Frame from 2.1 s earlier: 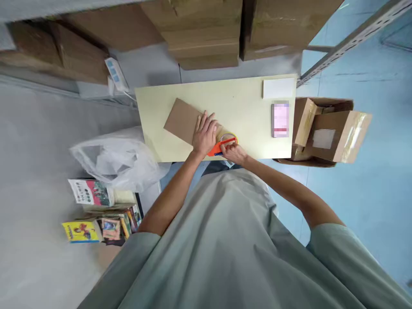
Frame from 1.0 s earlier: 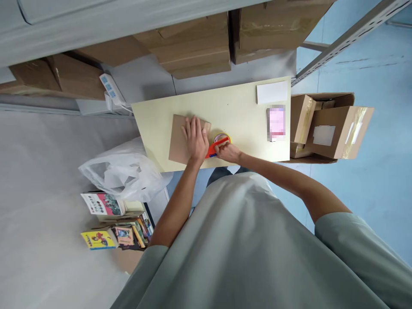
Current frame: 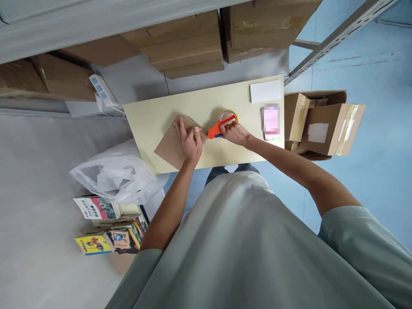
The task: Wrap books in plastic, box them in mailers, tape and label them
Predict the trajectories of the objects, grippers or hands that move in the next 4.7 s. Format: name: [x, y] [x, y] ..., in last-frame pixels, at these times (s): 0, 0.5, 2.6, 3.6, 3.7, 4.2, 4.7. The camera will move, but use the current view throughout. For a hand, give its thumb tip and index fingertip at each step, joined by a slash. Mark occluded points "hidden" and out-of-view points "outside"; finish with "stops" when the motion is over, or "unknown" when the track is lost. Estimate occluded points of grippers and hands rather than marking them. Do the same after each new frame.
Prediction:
small brown cardboard mailer box: [180, 144] [174, 138] [177, 137] [143, 163] [143, 163] [179, 141] [182, 140]
orange and blue tape dispenser: [222, 125] [212, 144] [217, 116] outside outside outside outside
left hand: [196, 130]/[198, 126] [197, 135]/[196, 125] [207, 145]/[208, 139] [38, 86]/outside [85, 107]/[49, 69] [169, 114]/[164, 106] [165, 129]/[165, 128]
right hand: [221, 134]/[223, 124] [213, 149]/[209, 147] [208, 124]/[217, 120] outside outside [209, 139]/[207, 143] [213, 145]/[214, 139]

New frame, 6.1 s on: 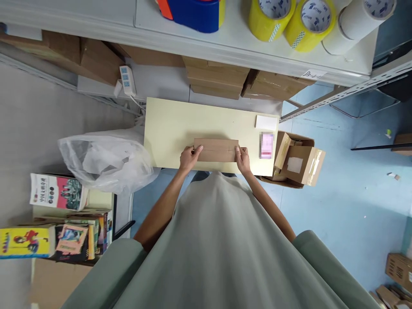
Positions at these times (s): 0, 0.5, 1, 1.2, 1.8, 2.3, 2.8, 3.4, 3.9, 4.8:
small brown cardboard mailer box: [216, 150] [216, 152] [215, 152] [216, 148] [211, 143] stops
white shipping label: [267, 123] [267, 123] [267, 123] [267, 123] [267, 123] [267, 123] [267, 123] [265, 121] [274, 118] [286, 124]
right hand: [238, 146]/[233, 146] [226, 148]/[231, 152] [223, 152]/[228, 155] [224, 155]/[230, 153] [231, 162]/[233, 147] [272, 130]/[271, 128] [272, 126]/[269, 126] [272, 125]/[269, 126] [269, 125]/[269, 123] [288, 130]/[286, 136]

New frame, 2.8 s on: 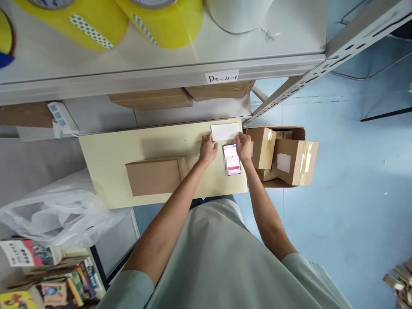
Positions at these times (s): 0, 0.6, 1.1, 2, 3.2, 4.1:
white shipping label: [225, 131] [225, 132] [229, 131] [252, 131] [200, 204] outside
left hand: [216, 144]/[215, 132] [217, 142]/[215, 133] [221, 132]/[222, 136] [227, 142]/[236, 128] [179, 232]/[182, 228] outside
right hand: [237, 135]/[236, 132] [236, 134]/[236, 133] [229, 137]/[230, 134] [259, 135]/[258, 143] [228, 198]/[228, 196] [26, 261]/[43, 247]

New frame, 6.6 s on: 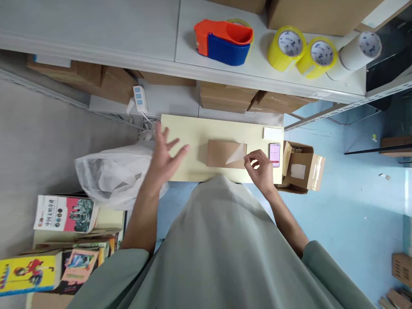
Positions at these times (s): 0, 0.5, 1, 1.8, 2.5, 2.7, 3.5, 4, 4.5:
white shipping label: [236, 154] [258, 158] [249, 160] [242, 164] [233, 160] [229, 156] [227, 155] stops
left hand: [190, 148]/[160, 119] [258, 165]/[247, 159] [251, 163]/[242, 161] [244, 167]/[237, 158] [222, 160]/[218, 164] [219, 155]/[215, 158] [215, 155]/[215, 156] stops
right hand: [246, 158]/[245, 163] [256, 170]/[253, 172] [254, 177]/[255, 173] [258, 159]/[258, 161] [247, 160]/[247, 166] [241, 156]/[242, 161] [240, 157]/[238, 159] [239, 161]/[240, 163] [240, 149]/[238, 150]

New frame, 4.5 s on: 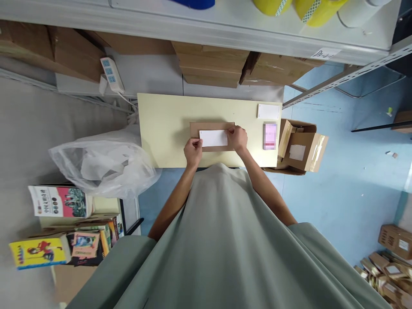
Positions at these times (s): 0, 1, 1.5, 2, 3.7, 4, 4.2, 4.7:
small brown cardboard mailer box: [212, 136] [212, 136] [212, 136] [212, 136] [208, 136] [210, 136] [215, 142] [245, 168]
white shipping label: [213, 138] [212, 138] [213, 138] [213, 138] [209, 136] [212, 137] [217, 144] [251, 163]
left hand: [200, 140]/[200, 141] [201, 139]/[202, 141] [202, 140]/[202, 141] [202, 142]/[201, 141] [203, 144]/[192, 142] [205, 144]/[184, 140] [209, 152]/[193, 150] [226, 177]/[223, 170]
right hand: [228, 132]/[226, 133] [208, 135]/[211, 142] [205, 139]/[211, 141] [202, 138]/[212, 138] [222, 133]/[226, 136] [229, 144]/[234, 141] [235, 150]/[237, 147] [267, 182]/[263, 174]

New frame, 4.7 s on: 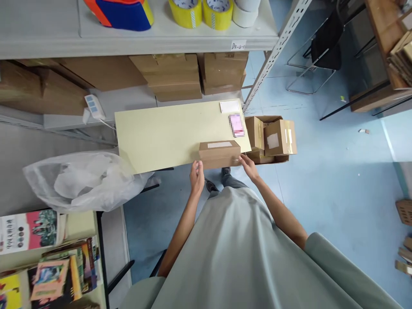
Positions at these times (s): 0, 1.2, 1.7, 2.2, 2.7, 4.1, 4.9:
small brown cardboard mailer box: [220, 154] [274, 150] [280, 138] [275, 139] [275, 139] hidden hidden
left hand: [198, 161]/[198, 159] [284, 145]/[281, 140] [291, 139]/[289, 132] [274, 154]/[270, 149] [251, 167]/[247, 161] [63, 295]/[68, 291] [43, 306]/[62, 290]
right hand: [238, 157]/[236, 154] [288, 157]/[284, 160] [287, 148]/[286, 148] [287, 143]/[284, 143] [261, 151]/[261, 149] [49, 271]/[63, 262] [56, 267]/[55, 267]

